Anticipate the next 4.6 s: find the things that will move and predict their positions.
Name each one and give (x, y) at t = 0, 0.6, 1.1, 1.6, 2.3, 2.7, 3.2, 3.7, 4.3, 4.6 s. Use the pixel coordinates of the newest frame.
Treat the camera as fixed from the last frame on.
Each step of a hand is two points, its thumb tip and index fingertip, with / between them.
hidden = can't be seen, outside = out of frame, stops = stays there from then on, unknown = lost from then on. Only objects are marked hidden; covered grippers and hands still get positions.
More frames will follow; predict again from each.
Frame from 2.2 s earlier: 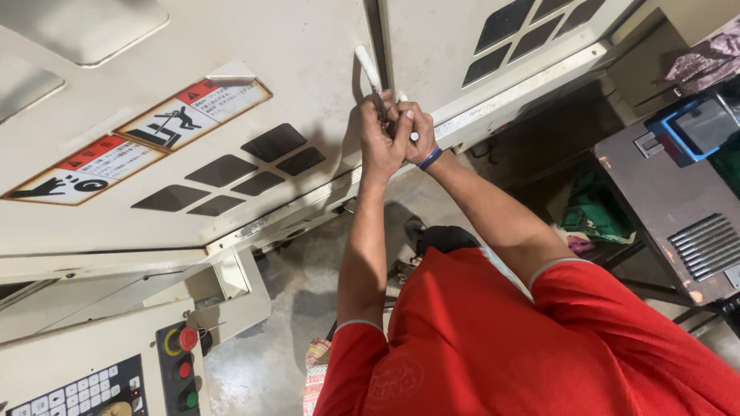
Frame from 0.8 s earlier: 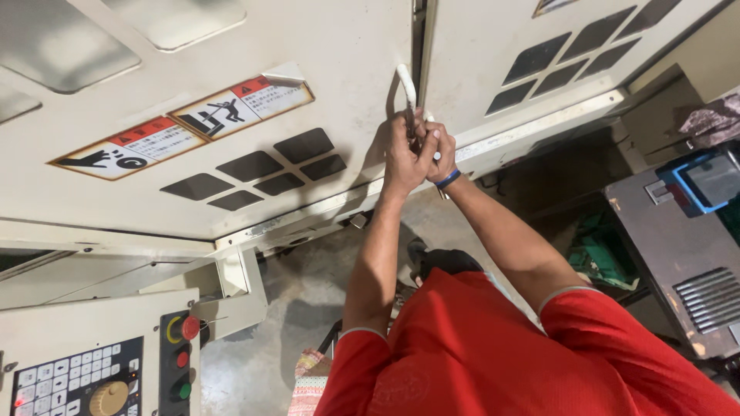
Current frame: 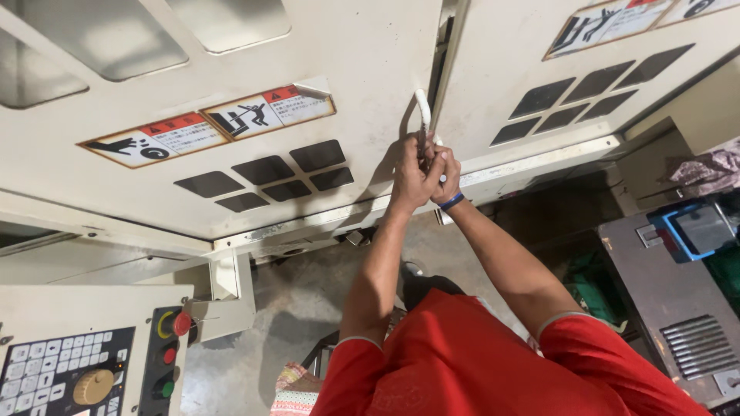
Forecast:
short steel shaft: (441, 179) (441, 179) (442, 180) (447, 184) (461, 173) (461, 172) (453, 172) (451, 177) (451, 177) (445, 175)
left hand: (444, 154)/(427, 132) (441, 151)/(424, 132) (442, 152)/(425, 134) (445, 153)/(425, 139) (453, 144)/(435, 135) (451, 143)/(437, 135) (454, 140)/(439, 128) (457, 128)/(446, 122) (459, 127)/(447, 138) (455, 127)/(445, 136)
right hand: (428, 162)/(432, 150) (431, 158)/(431, 153) (430, 158)/(431, 153) (433, 168)/(434, 156) (441, 168)/(433, 148) (449, 174)/(435, 157) (443, 173)/(438, 150) (450, 169)/(444, 135) (451, 160)/(429, 121) (448, 157)/(431, 126)

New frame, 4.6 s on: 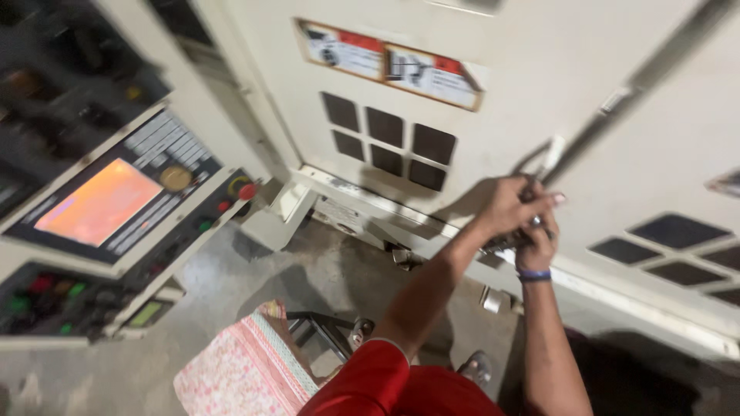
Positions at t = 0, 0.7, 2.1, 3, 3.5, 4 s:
right hand: (530, 227)/(535, 192) (523, 229)/(525, 195) (521, 233)/(525, 199) (522, 233)/(523, 205) (524, 234)/(525, 203) (522, 235)/(531, 199)

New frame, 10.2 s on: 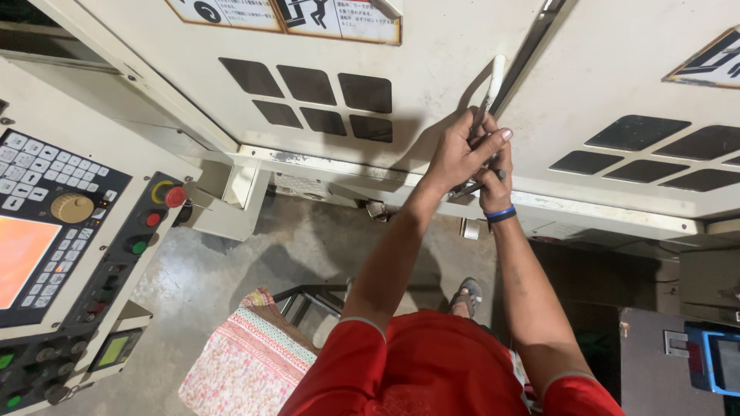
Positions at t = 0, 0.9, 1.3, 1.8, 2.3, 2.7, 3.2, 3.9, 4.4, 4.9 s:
short steel shaft: (476, 186) (479, 181) (493, 178) (496, 183) (491, 179) (477, 186) (478, 188) (477, 188) (480, 184) (491, 183)
left hand: (505, 133)/(493, 132) (506, 133)/(492, 129) (506, 133)/(492, 127) (503, 129)/(492, 127) (503, 130)/(493, 126) (502, 135)/(491, 126) (502, 135)/(492, 125) (500, 134)/(490, 124) (497, 132)/(487, 122) (501, 131)/(491, 116)
right hand: (482, 172)/(490, 120) (483, 167)/(491, 123) (482, 167)/(490, 135) (479, 175)/(489, 151) (481, 167)/(489, 139) (479, 173)/(484, 143) (480, 173)/(486, 141) (480, 172)/(487, 143) (480, 174)/(491, 139) (479, 173)/(497, 141)

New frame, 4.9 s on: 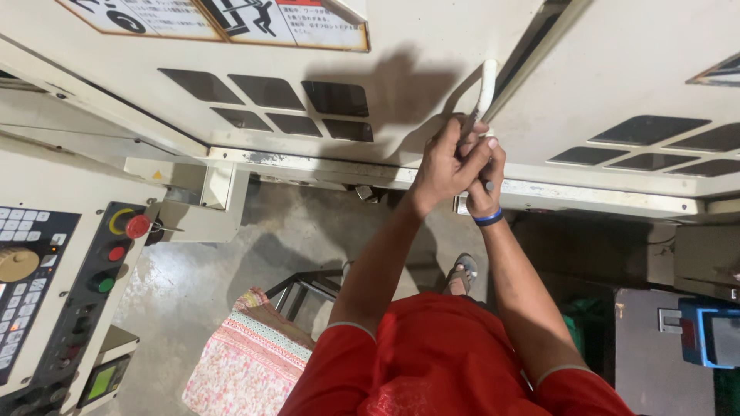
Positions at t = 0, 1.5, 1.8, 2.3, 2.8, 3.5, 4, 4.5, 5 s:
left hand: (490, 142)/(479, 124) (493, 141)/(473, 115) (488, 139)/(478, 120) (493, 142)/(473, 143) (493, 139)/(472, 142) (489, 135)/(469, 137) (489, 140)/(475, 136) stops
right hand: (468, 175)/(486, 139) (473, 167)/(486, 140) (490, 162)/(482, 140) (478, 178)/(474, 131) (475, 173)/(473, 154) (475, 168)/(476, 149) (475, 170)/(474, 146) (479, 175)/(477, 149) (481, 172)/(480, 139)

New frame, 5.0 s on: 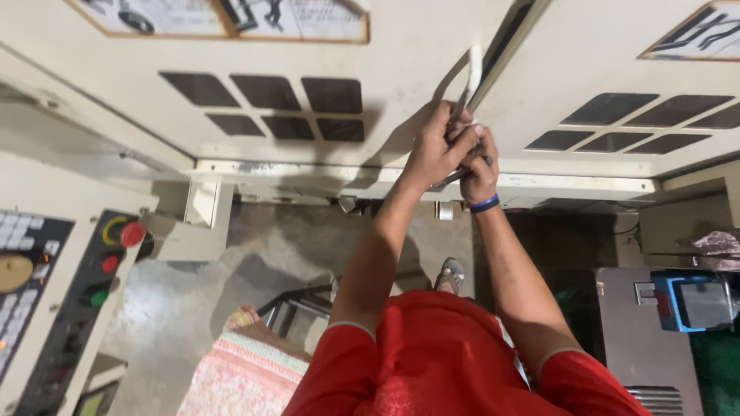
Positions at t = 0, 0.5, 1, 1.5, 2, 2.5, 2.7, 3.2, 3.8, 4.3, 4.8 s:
short steel shaft: (461, 173) (463, 174) (464, 172) (467, 172) (468, 171) (464, 171) (468, 171) (480, 171) (478, 173) (475, 176) (462, 180)
left hand: (476, 126)/(464, 117) (477, 125)/(464, 116) (475, 121)/(459, 117) (477, 122)/(461, 118) (479, 121)/(463, 118) (476, 125)/(463, 115) (477, 127)/(466, 115) (486, 124)/(473, 111) (489, 119)/(478, 111) (490, 123)/(477, 111) (484, 123)/(471, 109)
right hand: (469, 156)/(464, 127) (469, 159)/(462, 132) (466, 156)/(462, 135) (466, 155)/(467, 135) (467, 154)/(467, 131) (467, 161)/(469, 132) (466, 164)/(472, 134) (466, 168)/(481, 130) (460, 162)/(463, 130) (460, 163)/(463, 134) (458, 169)/(459, 132)

